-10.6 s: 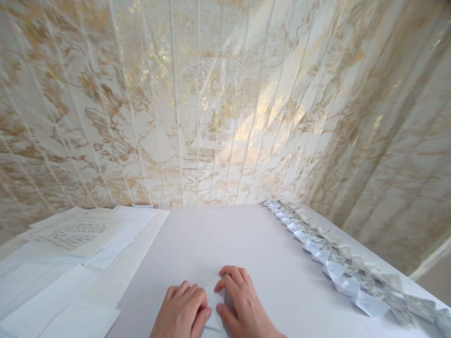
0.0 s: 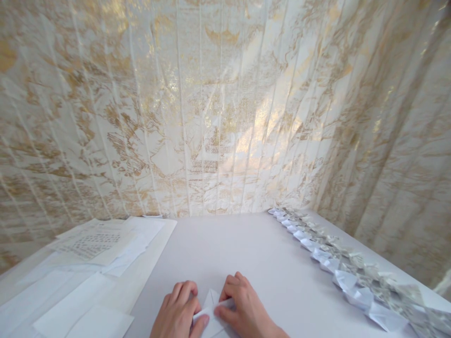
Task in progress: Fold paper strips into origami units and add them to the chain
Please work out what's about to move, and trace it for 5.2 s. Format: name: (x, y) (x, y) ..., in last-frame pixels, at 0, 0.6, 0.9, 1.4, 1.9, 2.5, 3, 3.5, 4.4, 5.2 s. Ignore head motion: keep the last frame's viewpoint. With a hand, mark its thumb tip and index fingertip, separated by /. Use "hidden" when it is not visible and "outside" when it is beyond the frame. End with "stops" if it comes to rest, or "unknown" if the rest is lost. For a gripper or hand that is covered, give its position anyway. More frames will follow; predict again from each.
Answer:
white folded origami paper: (211, 315) (212, 316) (207, 314) (216, 315) (211, 291) (210, 308) (210, 312) (211, 305) (209, 306) (213, 303)
left hand: (199, 314)/(197, 324) (185, 328)/(199, 306) (187, 328)/(200, 304) (187, 333)/(214, 286) (209, 299)/(210, 294) (188, 323)/(207, 312) unknown
right hand: (220, 312)/(219, 309) (232, 305)/(230, 294) (213, 311)/(213, 285) (236, 296)/(227, 275) (212, 300)/(219, 296) (229, 301)/(221, 305) (224, 318)/(217, 312) (222, 300)/(223, 306) (222, 295)/(220, 298) (218, 304)/(221, 289)

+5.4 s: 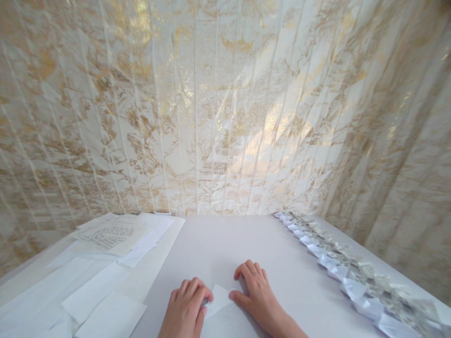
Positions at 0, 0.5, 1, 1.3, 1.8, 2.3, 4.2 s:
white folded origami paper: (217, 300) (218, 300) (218, 300) (218, 298) (218, 298) (219, 295) (225, 309)
left hand: (199, 308)/(212, 305) (198, 314)/(210, 301) (203, 313)/(213, 304) (197, 305)/(212, 299) (203, 299)/(216, 297) (220, 304)/(214, 274) unknown
right hand: (236, 294)/(236, 284) (239, 292)/(237, 283) (230, 312)/(219, 299) (228, 310)/(218, 301) (230, 301)/(218, 299) (227, 301)/(214, 288) (227, 292)/(233, 303)

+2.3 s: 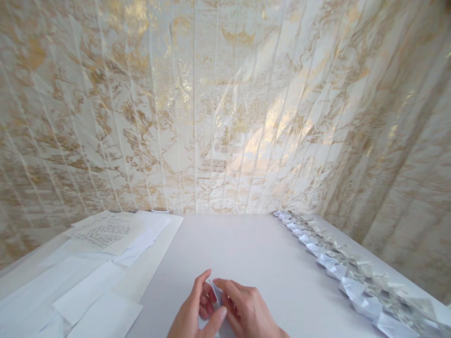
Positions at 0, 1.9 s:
white folded origami paper: (216, 295) (223, 310)
right hand: (225, 301)/(212, 288) (225, 293)/(231, 304)

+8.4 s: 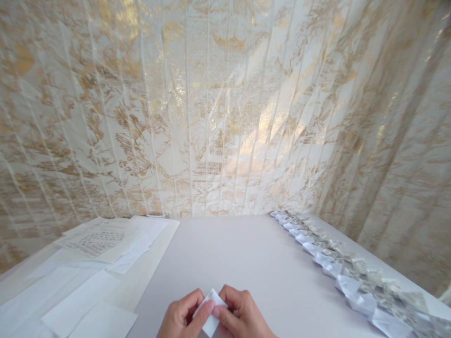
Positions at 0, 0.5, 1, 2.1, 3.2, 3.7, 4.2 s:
white folded origami paper: (211, 312) (218, 309) (212, 298) (213, 297) (217, 302) (216, 308) (215, 311)
right hand: (211, 308)/(221, 318) (217, 300)/(224, 312) (221, 291)/(219, 302) (221, 304)/(213, 299) (223, 294)/(230, 301) (221, 293)/(230, 301) (219, 298)/(225, 299)

